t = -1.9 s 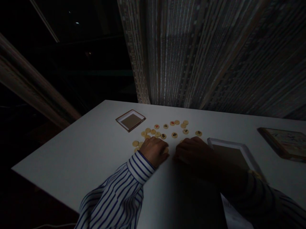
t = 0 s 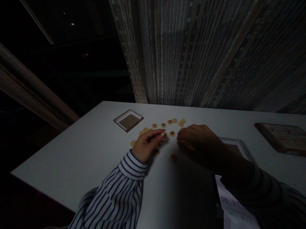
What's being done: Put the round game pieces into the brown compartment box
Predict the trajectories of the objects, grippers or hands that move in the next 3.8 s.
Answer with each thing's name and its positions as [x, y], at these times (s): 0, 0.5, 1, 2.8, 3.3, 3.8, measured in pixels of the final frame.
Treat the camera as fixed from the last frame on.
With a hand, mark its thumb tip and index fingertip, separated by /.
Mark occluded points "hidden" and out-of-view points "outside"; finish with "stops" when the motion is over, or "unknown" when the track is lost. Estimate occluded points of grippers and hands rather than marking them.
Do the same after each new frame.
round wooden game piece with black character: [164, 135] [168, 138] [171, 140] hidden [237, 168] [237, 168]
round wooden game piece: hidden hidden hidden [179, 147] [202, 153] [241, 154]
left hand: [164, 136]/[165, 131] [167, 138]/[169, 133] [171, 142]/[170, 137] [186, 153]/[177, 144] [215, 161]/[199, 150] [260, 159]/[232, 147]
right hand: [180, 143]/[181, 144] [177, 144]/[176, 141] [175, 146]/[175, 144] [224, 159]/[215, 151] [253, 159]/[238, 151] [250, 160]/[233, 153]

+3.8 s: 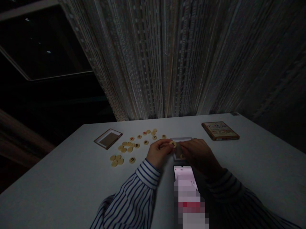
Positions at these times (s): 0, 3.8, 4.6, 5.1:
left hand: [178, 145]/[172, 142] [174, 155]/[176, 152] stops

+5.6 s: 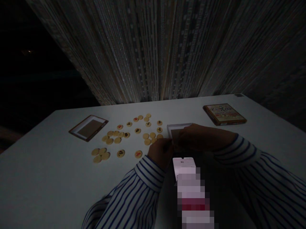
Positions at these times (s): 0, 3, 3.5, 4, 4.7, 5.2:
left hand: [171, 146]/[172, 140] [171, 147]/[172, 140] [171, 146]/[172, 140] [168, 143]/[170, 142] [164, 136]/[165, 139] [162, 139]/[164, 134]

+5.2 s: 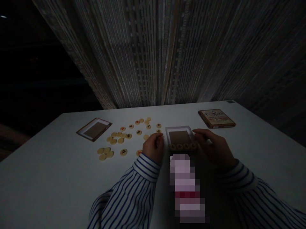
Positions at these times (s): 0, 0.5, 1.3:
left hand: [161, 139]/[162, 135] [161, 138]/[162, 134] [139, 125]/[139, 124]

